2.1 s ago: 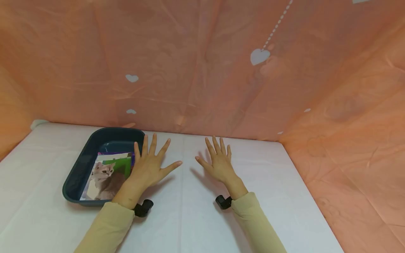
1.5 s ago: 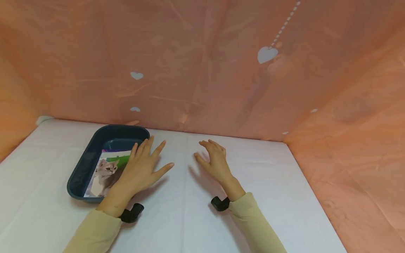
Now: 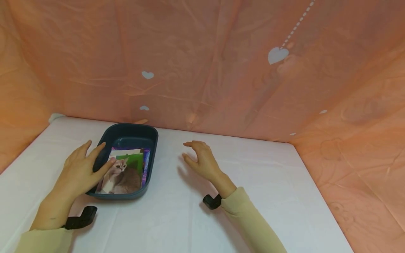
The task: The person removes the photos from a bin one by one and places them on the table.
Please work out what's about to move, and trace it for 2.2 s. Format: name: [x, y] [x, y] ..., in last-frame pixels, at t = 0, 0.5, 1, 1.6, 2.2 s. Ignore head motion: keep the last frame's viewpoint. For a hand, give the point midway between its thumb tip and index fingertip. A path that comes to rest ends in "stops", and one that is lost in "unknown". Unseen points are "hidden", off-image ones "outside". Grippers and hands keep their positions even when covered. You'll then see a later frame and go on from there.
left hand: [106, 151] [101, 151] [97, 151] [94, 150] [91, 150]
right hand: [181, 150] [174, 150] [161, 146] [141, 139] [129, 139]

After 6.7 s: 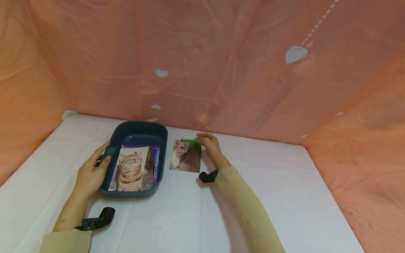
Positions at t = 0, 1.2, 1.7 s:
right hand: [195, 135] [167, 122] [147, 128]

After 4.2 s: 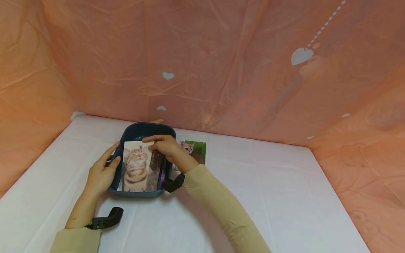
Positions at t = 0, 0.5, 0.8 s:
photo of a ginger tabby cat: [139, 167] [141, 160] [150, 156]
right hand: [143, 144] [150, 137] [160, 135]

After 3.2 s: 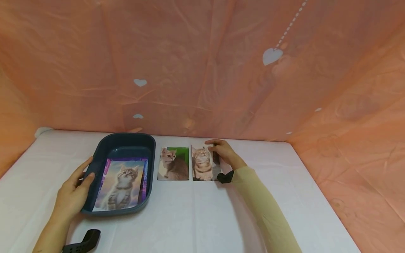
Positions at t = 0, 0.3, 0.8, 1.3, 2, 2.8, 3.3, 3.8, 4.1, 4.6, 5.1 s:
pastel photo of a grey kitten: [120, 186] [120, 186] [120, 186] [120, 186] [120, 186] [120, 186] [120, 186] [120, 186] [120, 184] [117, 181] [115, 177]
right hand: [204, 146] [206, 144] [213, 142] [207, 139] [173, 141] [136, 139] [123, 149] [121, 154] [122, 156] [123, 158] [126, 153]

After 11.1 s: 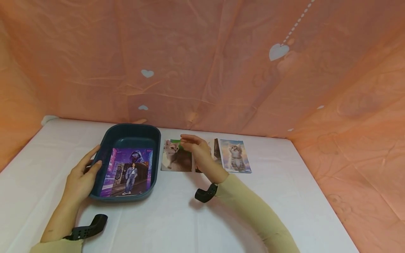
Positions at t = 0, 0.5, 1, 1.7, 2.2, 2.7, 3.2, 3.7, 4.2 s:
photo of a person in denim: [130, 179] [130, 179] [130, 179] [130, 179] [130, 179] [127, 179] [125, 179] [123, 176] [130, 167]
right hand: [178, 140] [156, 136] [142, 135] [126, 149] [125, 153] [123, 160] [121, 164] [119, 160] [128, 146]

